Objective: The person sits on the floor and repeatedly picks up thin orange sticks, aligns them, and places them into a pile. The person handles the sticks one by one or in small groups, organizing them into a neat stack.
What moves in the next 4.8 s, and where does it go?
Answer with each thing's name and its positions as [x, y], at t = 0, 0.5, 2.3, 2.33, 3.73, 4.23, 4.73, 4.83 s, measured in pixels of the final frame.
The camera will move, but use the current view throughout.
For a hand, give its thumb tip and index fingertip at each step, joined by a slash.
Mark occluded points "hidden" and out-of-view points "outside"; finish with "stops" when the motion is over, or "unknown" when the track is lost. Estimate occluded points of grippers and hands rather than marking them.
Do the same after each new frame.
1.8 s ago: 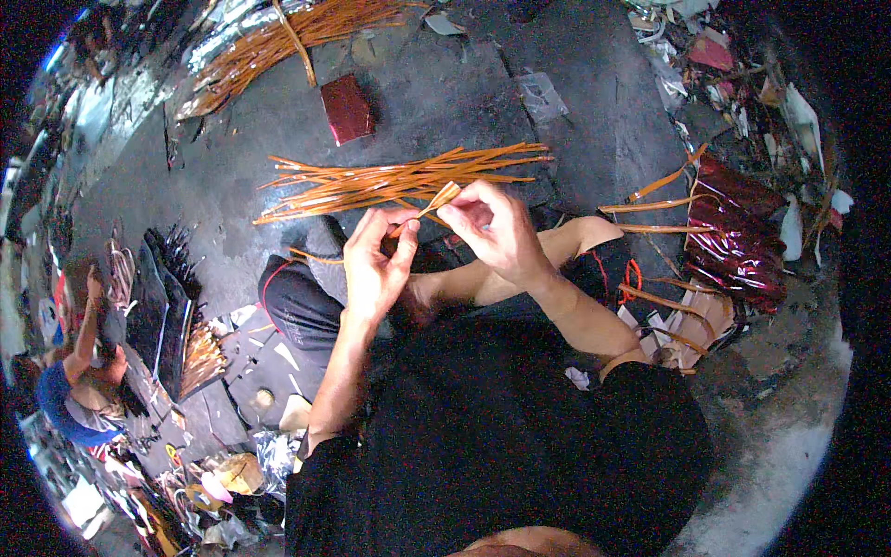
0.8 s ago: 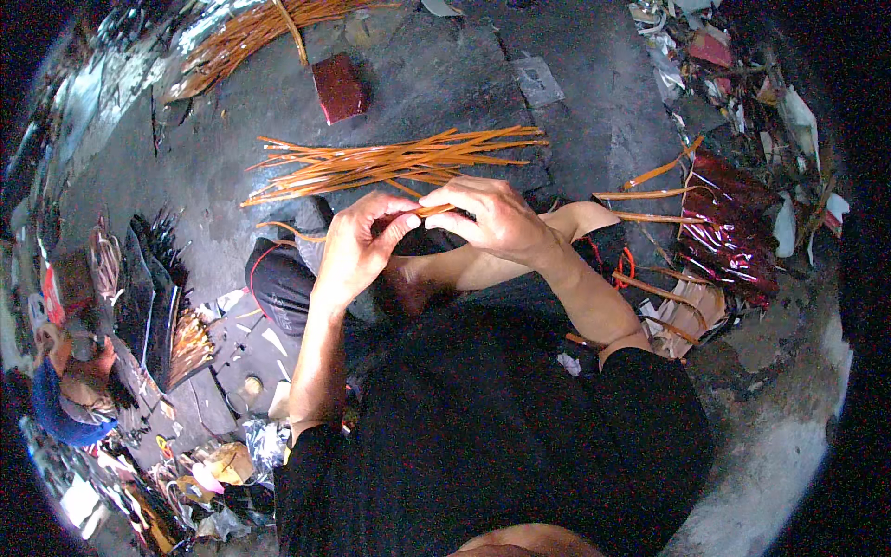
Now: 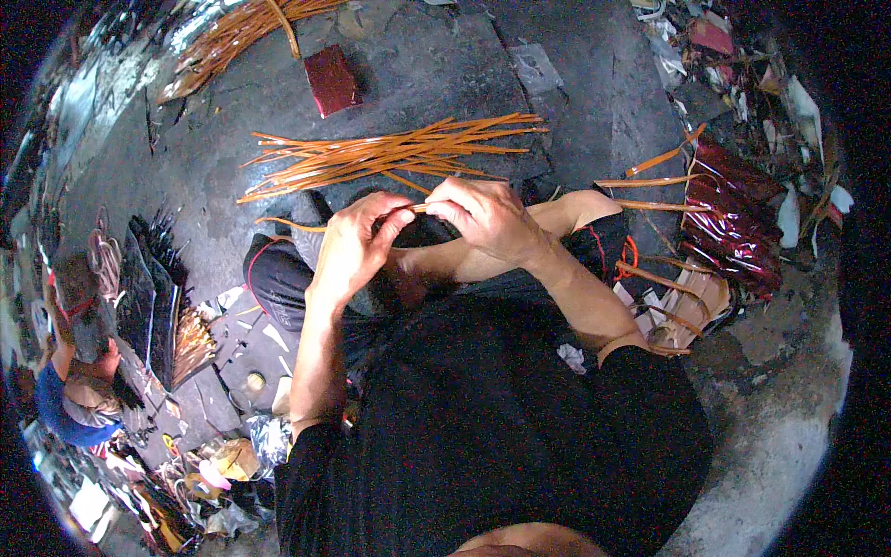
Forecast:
thin orange strip: [415, 209] [389, 163] hidden hidden hidden hidden hidden hidden
thin orange strip: hidden hidden [441, 133] [442, 137] [412, 162] [414, 184] [373, 210] [360, 224]
left hand: [413, 215]/[406, 210] [307, 202]/[304, 195] [411, 124]/[413, 115] [408, 128]/[408, 121] [271, 155]/[294, 142] [172, 196]/[184, 176] [129, 250]/[134, 235] [144, 256]/[146, 239]
right hand: [432, 216]/[432, 206] [492, 144]/[490, 145] [453, 133]/[444, 118] [449, 139]/[442, 127] [378, 173]/[392, 148] [411, 196]/[416, 178] [437, 218]/[438, 209] [413, 227]/[414, 220]

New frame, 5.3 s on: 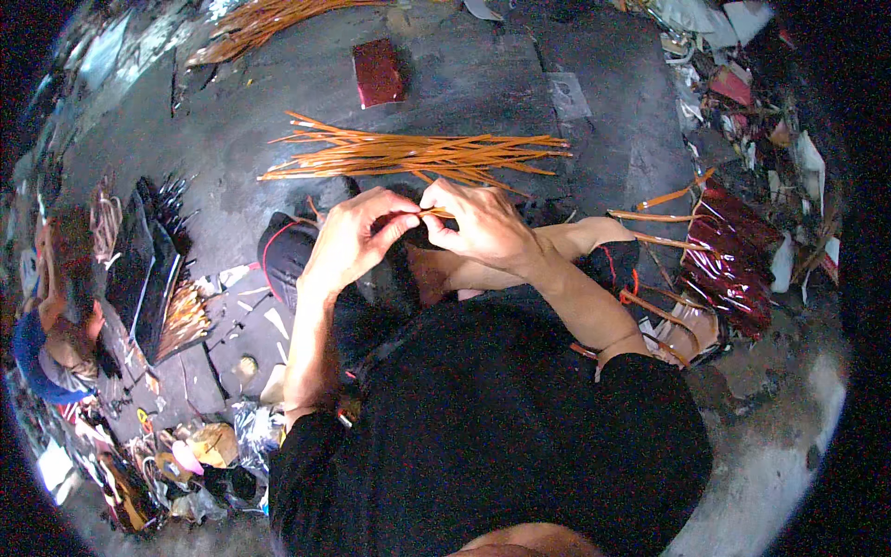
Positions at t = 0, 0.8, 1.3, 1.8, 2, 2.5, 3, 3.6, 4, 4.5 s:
thin orange strip: [422, 213] [460, 215] [467, 212] [473, 203] [458, 149] [441, 142] [416, 137] [439, 132] stops
thin orange strip: [677, 194] [677, 194] [677, 194] [677, 194] [677, 194] [677, 194] [677, 194] [677, 194] [683, 197] [620, 200]
left hand: [416, 226]/[415, 210] [427, 216]/[427, 207] [418, 214]/[423, 205] [399, 204]/[402, 197] [325, 158]/[326, 155] [306, 134]/[309, 130] [280, 132]/[281, 126] [334, 161]/[330, 140] [365, 154]/[361, 133] [580, 218]/[588, 187]
right hand: [428, 223]/[431, 209] [521, 223]/[524, 212] [540, 223]/[548, 211] [574, 210]/[581, 202] [614, 165]/[616, 160] [590, 174]/[597, 166] [581, 181]/[594, 171] [643, 206]/[647, 201] [636, 207]/[643, 203] [605, 201]/[609, 182]

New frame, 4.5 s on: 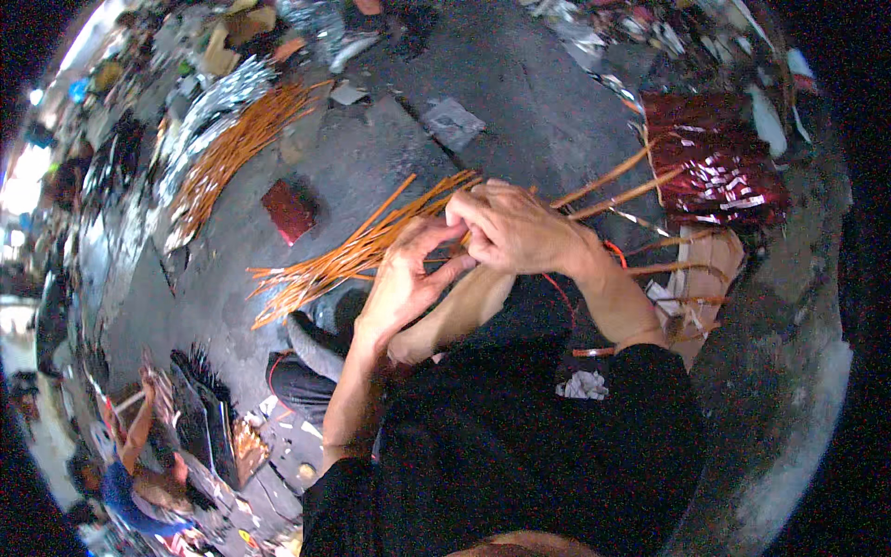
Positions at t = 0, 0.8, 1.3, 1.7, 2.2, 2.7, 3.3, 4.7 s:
thin orange strip: [480, 223] [337, 266] [313, 291] [321, 294] [321, 294] [329, 308] [335, 323] [361, 314]
left hand: [461, 260]/[454, 227] [306, 272]/[305, 253] [259, 296]/[267, 283] [210, 319]/[211, 305] [290, 294]/[275, 276] [324, 320]/[316, 311] [281, 358]/[274, 349] [339, 340]/[332, 335]
right hand: [474, 229]/[464, 212] [328, 277]/[322, 253] [317, 296]/[314, 283] [341, 294]/[332, 283] [354, 289]/[348, 280] [368, 301]/[363, 292] [389, 306]/[386, 301] [409, 298]/[407, 287]

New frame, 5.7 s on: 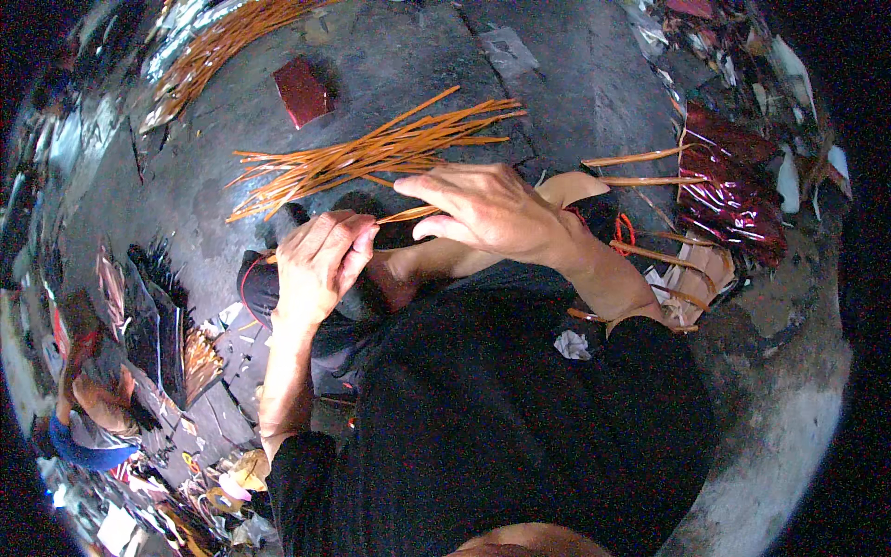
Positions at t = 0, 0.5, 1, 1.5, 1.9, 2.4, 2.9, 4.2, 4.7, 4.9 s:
thin orange strip: [401, 216] [397, 215] [399, 217] [399, 208] [400, 197] [402, 155] hidden hidden hidden hidden
thin orange strip: [636, 157] [636, 157] [636, 157] [636, 157] [636, 157] [636, 157] [638, 157] [400, 153] [399, 161] [394, 168]
left hand: [372, 234]/[366, 222] [382, 233]/[375, 217] [381, 237]/[375, 218] [383, 223]/[379, 211] [348, 222]/[342, 214] [251, 222]/[252, 215] [288, 212]/[280, 190] [338, 152]/[345, 144] [207, 196]/[213, 181] [166, 227]/[166, 207]
right hand: [428, 230]/[410, 190] [424, 225]/[421, 209] [413, 220]/[406, 201] [422, 213]/[423, 203] [455, 195]/[456, 182] [535, 132]/[537, 122] [606, 160]/[601, 153] [369, 167]/[376, 142] [401, 174]/[404, 156] [417, 179]/[416, 165]

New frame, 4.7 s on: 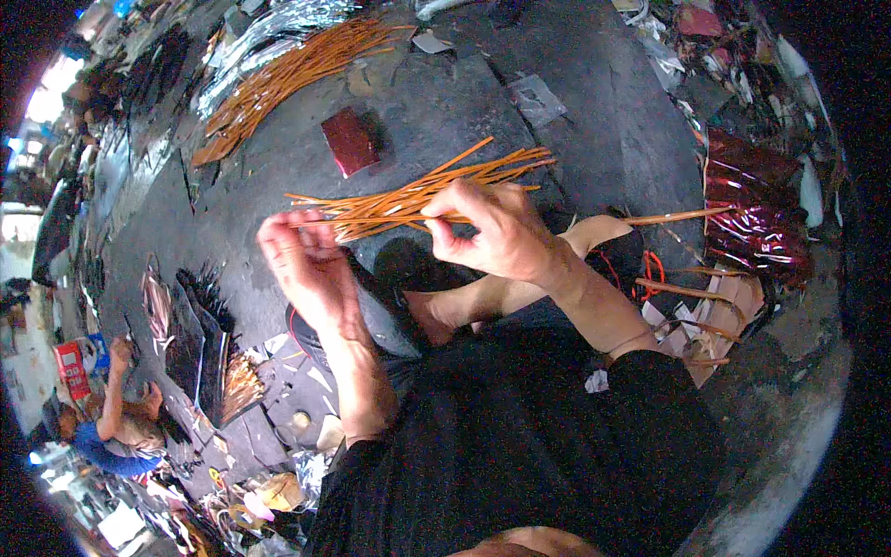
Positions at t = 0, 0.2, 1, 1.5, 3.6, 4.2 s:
thin orange strip: [434, 217] [431, 222] [383, 240] [345, 308] hidden hidden
left hand: [268, 237]/[274, 224] [227, 259]/[228, 242] [188, 292]/[189, 280] [358, 289]/[356, 271] [381, 234]/[377, 217] [417, 236]/[414, 216]
right hand: [437, 226]/[439, 211] [451, 231]/[450, 219] [472, 235]/[472, 222] [404, 279]/[405, 270] [645, 218]/[647, 217] [649, 201]/[650, 197]

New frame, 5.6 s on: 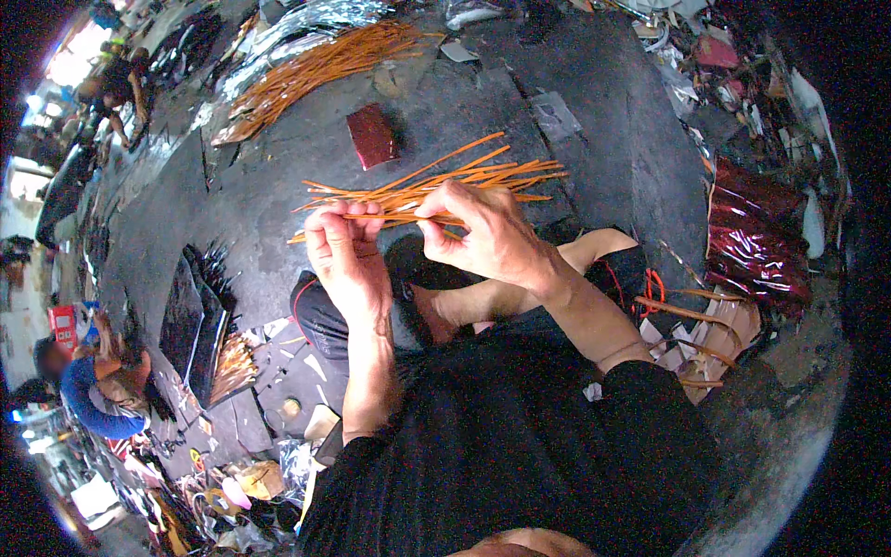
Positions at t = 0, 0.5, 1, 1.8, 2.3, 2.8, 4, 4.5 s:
thin orange strip: [439, 217] [443, 224] [419, 237] [400, 249] [358, 244] [478, 192] hidden hidden
thin orange strip: [699, 292] [699, 292] [699, 292] [699, 292] [699, 292] [699, 292] [520, 189] [461, 188]
left hand: [325, 221]/[338, 209] [243, 247]/[249, 228] [198, 268]/[203, 252] [187, 288]/[193, 277] [200, 297]/[201, 281] [284, 236]/[272, 225] [472, 168]/[476, 166] [412, 178]/[421, 172]
right hand: [426, 226]/[430, 210] [459, 235]/[461, 222] [482, 244]/[485, 233] [501, 245]/[507, 234] [531, 216]/[531, 206] [577, 178]/[579, 165] [498, 197]/[502, 166] [433, 194]/[443, 179]

